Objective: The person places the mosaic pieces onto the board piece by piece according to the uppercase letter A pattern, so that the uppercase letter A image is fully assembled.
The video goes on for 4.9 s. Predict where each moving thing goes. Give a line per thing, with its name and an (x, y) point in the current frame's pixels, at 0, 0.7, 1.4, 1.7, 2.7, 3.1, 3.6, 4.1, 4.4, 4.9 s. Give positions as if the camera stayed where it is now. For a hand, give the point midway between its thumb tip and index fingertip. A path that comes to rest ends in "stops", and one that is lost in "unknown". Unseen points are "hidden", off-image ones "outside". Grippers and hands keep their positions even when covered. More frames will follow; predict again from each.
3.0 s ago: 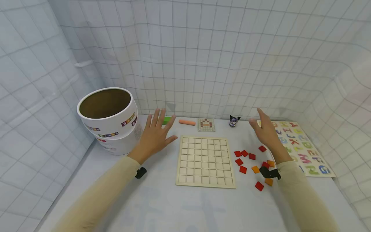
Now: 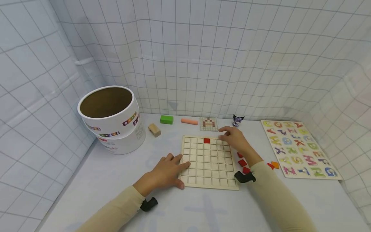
red square tile: (256, 157) (256, 157) (258, 155) (259, 146) (214, 146) stops
red square tile: (248, 154) (248, 154) (248, 154) (248, 154) (248, 154) (248, 154) (248, 154) (248, 153) (250, 151) (249, 142)
right hand: (213, 134) (249, 153) (249, 154) (250, 143) (208, 146) (213, 143) (243, 145) (240, 154) (242, 152) (243, 141)

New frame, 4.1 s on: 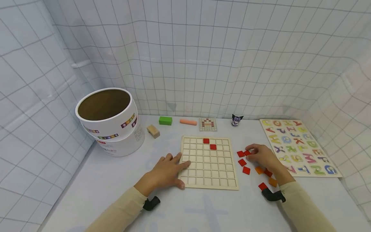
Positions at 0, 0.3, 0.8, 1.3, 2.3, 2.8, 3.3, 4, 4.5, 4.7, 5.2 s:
red square tile: (248, 153) (250, 150) (248, 142) (224, 150) (221, 153) stops
red square tile: (241, 153) (241, 153) (241, 153) (241, 153) (241, 153) (240, 153) (240, 153) (232, 149) (222, 158) stops
right hand: (239, 153) (242, 152) (242, 141) (218, 150) (235, 145) (233, 152) (233, 153) (225, 148) (216, 158) (216, 160) (232, 150)

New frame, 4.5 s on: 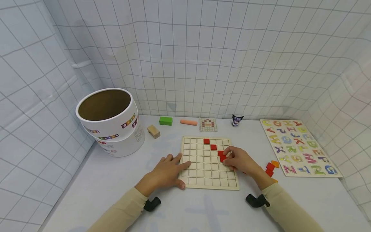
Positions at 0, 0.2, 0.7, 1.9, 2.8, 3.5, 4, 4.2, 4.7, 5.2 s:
red square tile: (242, 163) (242, 163) (242, 163) (242, 160) (225, 163) (223, 167) stops
red square tile: (247, 171) (247, 171) (247, 171) (247, 171) (247, 171) (247, 171) (247, 171) (246, 170) (247, 169) (249, 154)
right hand: (217, 158) (216, 160) (233, 150) (234, 161) (220, 163) (221, 163) (238, 161) (237, 164) (237, 169) (238, 154)

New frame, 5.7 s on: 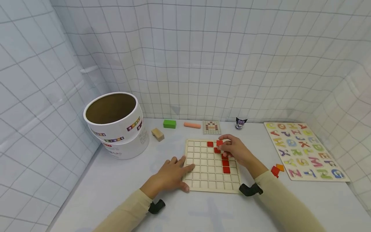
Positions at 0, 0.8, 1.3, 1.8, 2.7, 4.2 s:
red square tile: (220, 143) (204, 149) stops
red square tile: (275, 170) (275, 170) (275, 170) (274, 169) (265, 163) (197, 155)
right hand: (213, 143) (198, 148) (260, 156) (265, 168) (257, 163) (192, 155)

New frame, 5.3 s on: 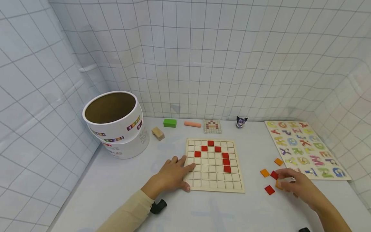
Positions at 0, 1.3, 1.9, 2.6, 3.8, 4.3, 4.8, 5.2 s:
red square tile: (275, 175) (267, 159) (202, 158) (197, 161) stops
red square tile: (270, 190) (270, 190) (270, 190) (270, 190) (269, 190) (265, 189) (264, 166) (220, 153)
right hand: (270, 177) (258, 158) (198, 156) (195, 160) (261, 192) (258, 190) (251, 167) (214, 153)

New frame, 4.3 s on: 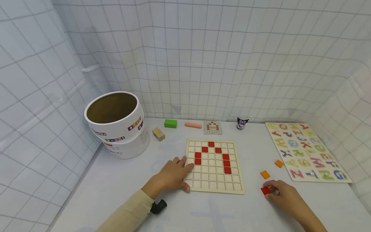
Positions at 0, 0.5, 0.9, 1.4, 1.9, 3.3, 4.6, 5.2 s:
red square tile: (265, 190) (264, 167) (221, 154) (198, 168) stops
orange square tile: (279, 164) (279, 164) (279, 164) (279, 164) (279, 164) (274, 165) (220, 161) (220, 163)
right hand: (258, 191) (252, 168) (214, 154) (193, 168) (219, 160) (264, 164) (214, 162) (242, 164)

